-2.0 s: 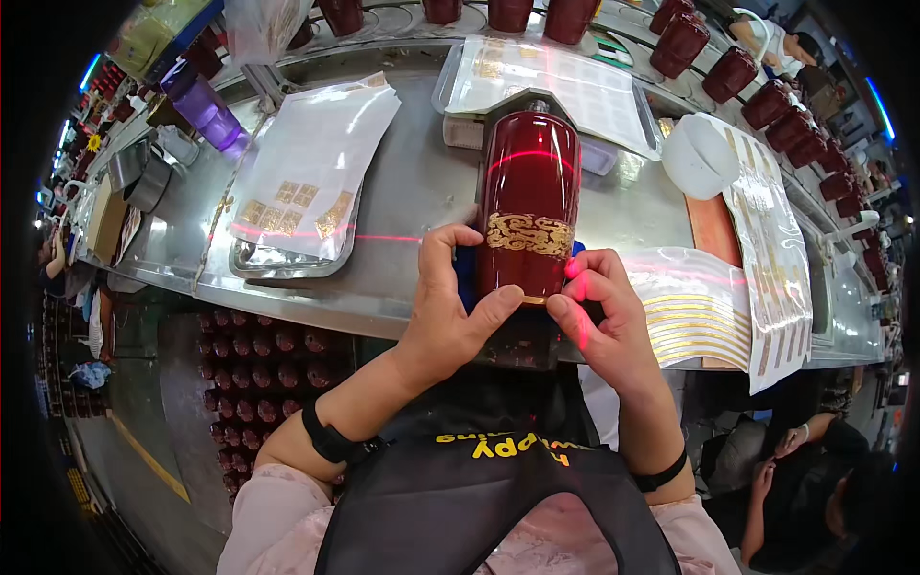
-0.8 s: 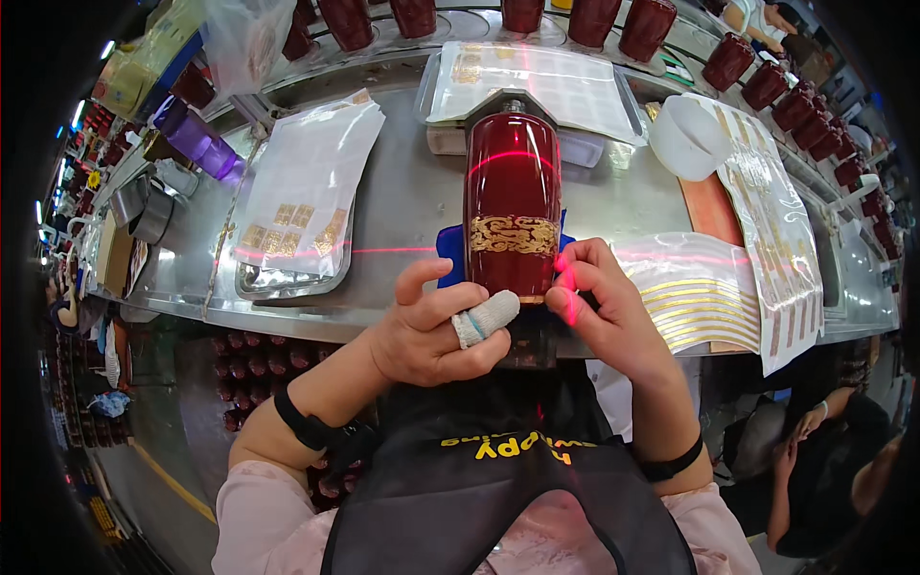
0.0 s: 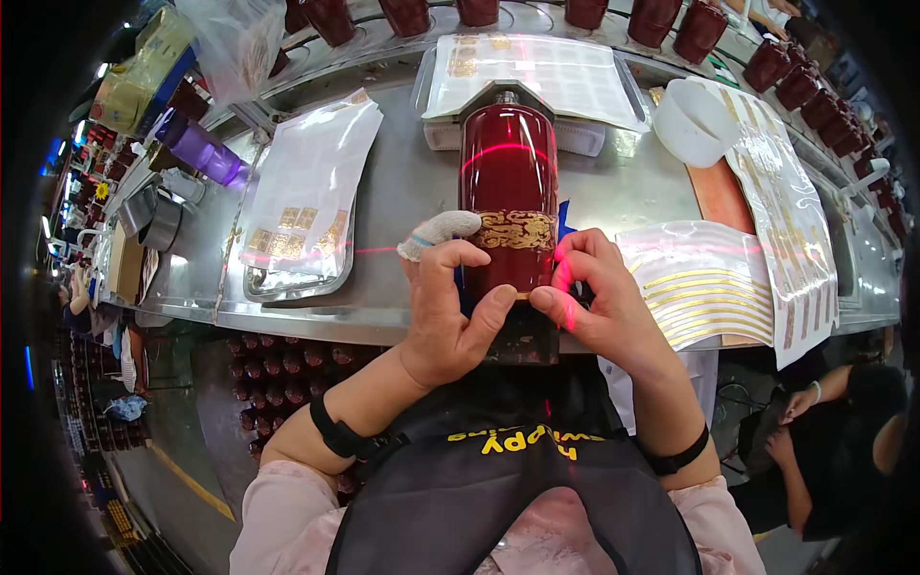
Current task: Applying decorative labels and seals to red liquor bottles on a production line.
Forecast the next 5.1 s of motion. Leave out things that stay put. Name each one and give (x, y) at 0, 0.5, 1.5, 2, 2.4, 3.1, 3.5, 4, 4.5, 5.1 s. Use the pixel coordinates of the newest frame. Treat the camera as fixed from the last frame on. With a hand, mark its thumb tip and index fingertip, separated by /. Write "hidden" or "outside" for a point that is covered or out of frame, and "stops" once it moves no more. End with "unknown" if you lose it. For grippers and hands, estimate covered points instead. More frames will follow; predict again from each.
thin gold strip decal: (523, 296) (519, 296) (549, 295) stops
left hand: (508, 293)/(479, 257) (500, 291)/(478, 260) (488, 324)/(509, 337) (488, 332)/(506, 332) (493, 330)/(509, 332) (491, 331)/(510, 327) (492, 330)/(510, 327) (494, 328)/(510, 329) (492, 329)/(510, 330) (490, 329)/(506, 323)
right hand: (536, 303)/(562, 297) (533, 302)/(560, 297) (576, 308)/(592, 303) (577, 305)/(595, 301) (581, 296)/(597, 293) (585, 295)/(593, 294) (587, 295)/(595, 296) (589, 293)/(594, 299) (588, 300)/(603, 302) (584, 301)/(600, 305)

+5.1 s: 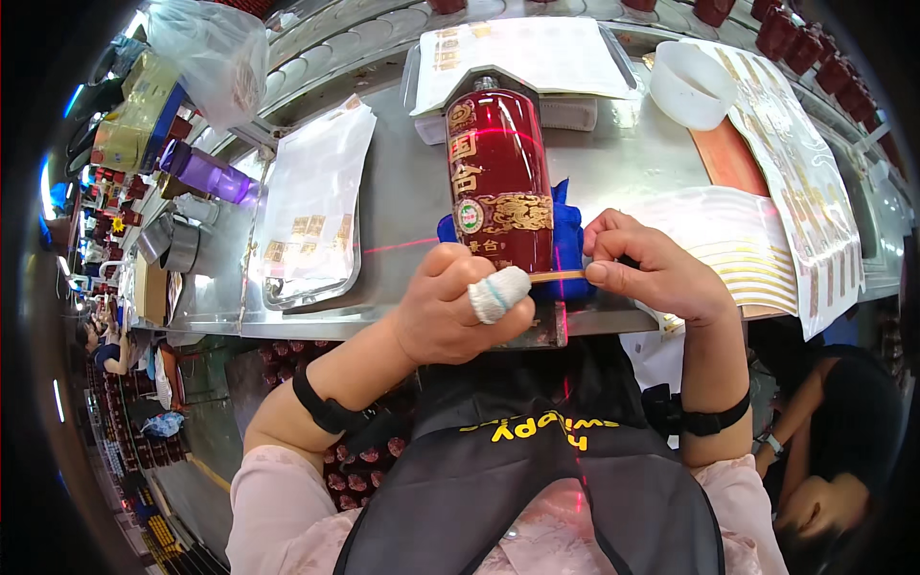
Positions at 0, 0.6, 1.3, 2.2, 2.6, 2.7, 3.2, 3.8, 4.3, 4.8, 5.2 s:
thin gold strip decal: (552, 276) (544, 277) (550, 273) (545, 274) (543, 276) (542, 276) (536, 277) stops
left hand: (496, 316)/(510, 309) (497, 319)/(514, 312) (500, 311)/(519, 311) (500, 312)/(518, 311) (499, 317)/(514, 309) (499, 318)/(515, 313) (501, 316)/(517, 314) (499, 318)/(513, 312) (499, 319)/(518, 312) (497, 309)/(509, 307) (515, 274)/(491, 247)
right hand: (588, 280)/(607, 283) (585, 278)/(603, 281) (578, 281)/(598, 281) (566, 276)/(589, 278) (563, 278)/(585, 278) (563, 278)/(585, 278) (560, 276)/(582, 276) (556, 273)/(575, 273) (556, 272)/(574, 271) (545, 295)/(561, 268) (544, 293)/(560, 266)

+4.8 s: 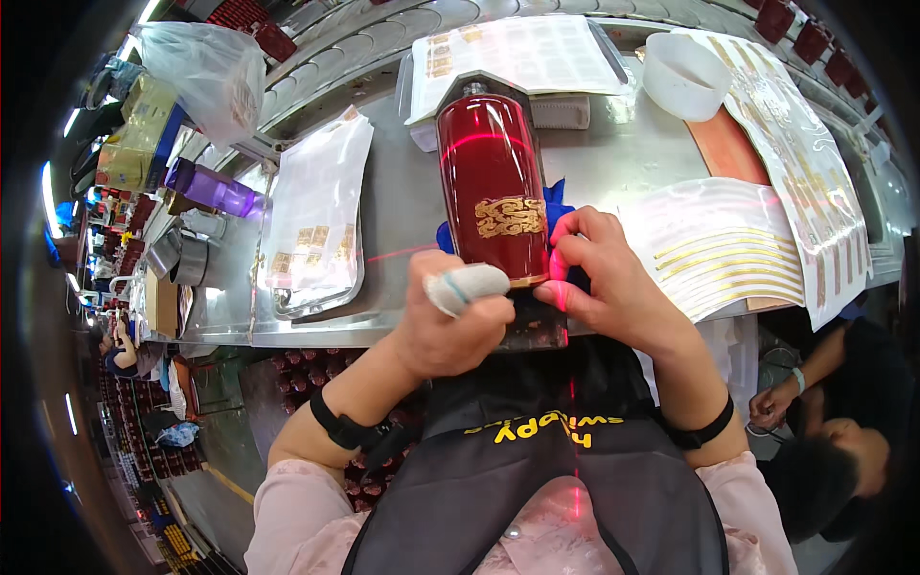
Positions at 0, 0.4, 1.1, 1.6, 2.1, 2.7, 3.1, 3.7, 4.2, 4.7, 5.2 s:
thin gold strip decal: (526, 282) (531, 280) (514, 284) (528, 281) (519, 281) (531, 280) (518, 280) (498, 280) (507, 277) (507, 279) (499, 282)
green squeegee card: hidden hidden hidden hidden hidden hidden (623, 247) (555, 291) (559, 290) stops
left hand: (497, 312)/(508, 310) (512, 276)/(486, 251) (505, 294)/(473, 260) (509, 280)/(479, 248) (490, 286)/(458, 251) (498, 322)/(509, 322) (510, 301)/(532, 300) (507, 285)/(469, 220) (511, 281)/(469, 209) (516, 282)/(480, 202) (510, 287)/(444, 202)
right hand: (544, 296)/(559, 269) (543, 294)/(558, 266) (542, 293)/(556, 266) (542, 294)/(559, 267) (541, 293)/(561, 272) (542, 293)/(562, 272) (598, 250)/(599, 216) (552, 263)/(561, 248) (556, 266)/(563, 253) stops

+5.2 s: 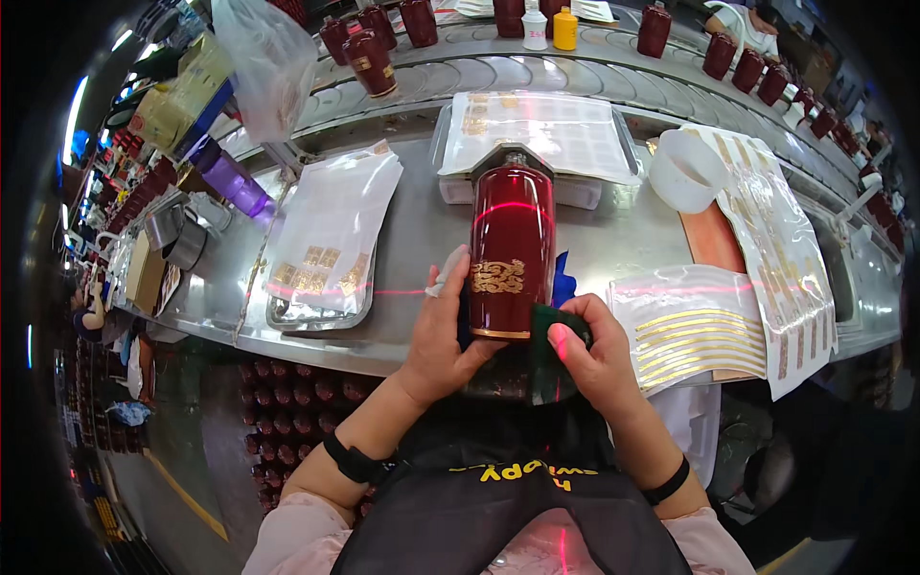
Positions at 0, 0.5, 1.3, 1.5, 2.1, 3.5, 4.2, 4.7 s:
green squeegee card: (555, 352) (555, 350) (639, 289) (626, 300) (632, 295) (574, 278) (594, 232) (606, 205)
square gold character decal: hidden hidden hidden hidden (290, 269) (516, 261) (539, 235) (553, 219)
left hand: (510, 339)/(468, 254) (514, 332)/(491, 257) (423, 254)/(422, 233) (297, 261)/(282, 248) (282, 264)/(274, 268) (492, 270)/(493, 259) (510, 353)/(465, 254) (517, 359)/(471, 249)
right hand: (552, 331)/(560, 321) (554, 330)/(561, 319) (642, 259)/(639, 239) (633, 279)/(622, 251) (635, 275)/(622, 244) (532, 283)/(534, 260) (671, 162)/(671, 156) (582, 216)/(590, 207)

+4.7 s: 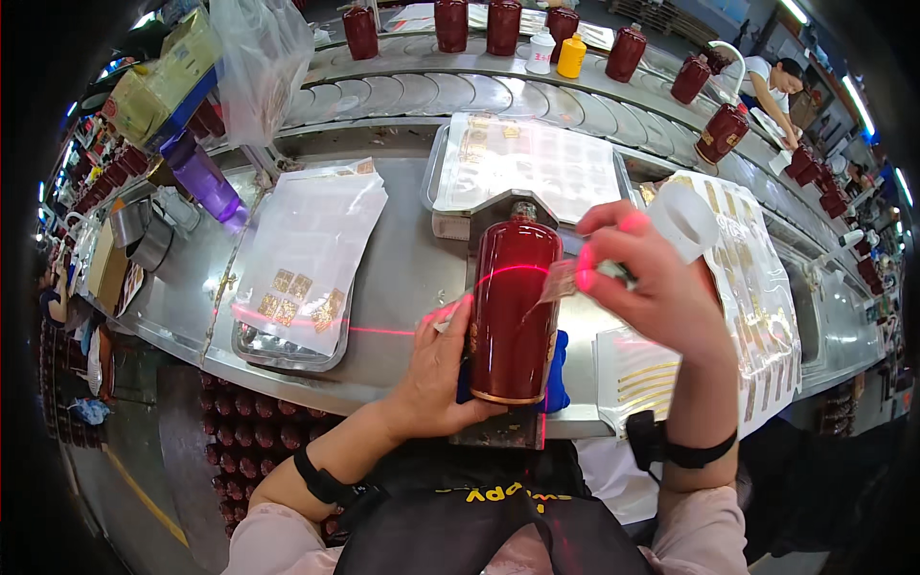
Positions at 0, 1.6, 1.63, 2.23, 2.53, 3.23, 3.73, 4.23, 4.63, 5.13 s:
green squeegee card: (615, 272) (577, 290) (577, 290) (578, 291) (577, 293) (578, 290) (586, 283) (547, 218) (561, 209) (568, 301)
square gold character decal: (559, 280) (524, 287) stops
left hand: (504, 409)/(466, 296) (510, 281)/(483, 235) (511, 282)/(483, 235) (500, 272)/(486, 233) (515, 281)/(485, 232) (509, 283)/(484, 234) (513, 287)/(482, 229) (517, 284)/(485, 230) (479, 272)/(482, 236) (514, 346)/(512, 273)
right hand: (589, 280)/(600, 272) (538, 291)/(558, 282) (538, 291)/(558, 282) (537, 289)/(558, 283) (535, 291)/(557, 283) (536, 290)/(559, 282) (555, 277)/(572, 259) (550, 234)/(557, 212) (539, 253)/(547, 234) (565, 268)/(568, 265)

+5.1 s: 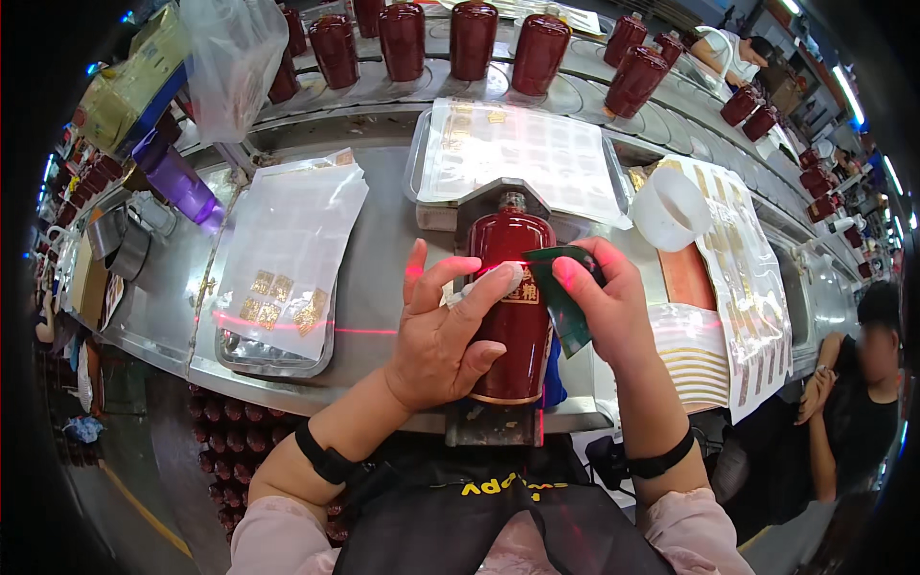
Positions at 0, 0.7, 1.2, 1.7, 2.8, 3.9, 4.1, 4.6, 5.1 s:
red liquor bottle with gold decoration: (510, 305) (510, 305) (510, 305) (510, 305) (484, 324) (191, 468) (189, 449) (130, 391) (154, 228)
square gold character decal: (523, 283) (523, 283) (523, 283) (523, 283) (498, 324) (207, 465) (180, 440) (132, 387) hidden
red liquor bottle: (401, 40) (401, 40) (401, 40) (401, 40) (633, 79) hidden hidden hidden hidden
left hand: (511, 346)/(507, 269) (465, 339)/(439, 260) (484, 363)/(477, 272) (510, 337)/(536, 267) (484, 226)/(490, 243) (161, 472)/(149, 467) (165, 442)/(160, 445) (97, 399)/(98, 400) (131, 196)/(124, 205)
right hand: (560, 261)/(562, 257) (548, 320)/(549, 302) (557, 254)/(559, 250) (574, 276)/(561, 275) (610, 45)/(620, 43) unknown

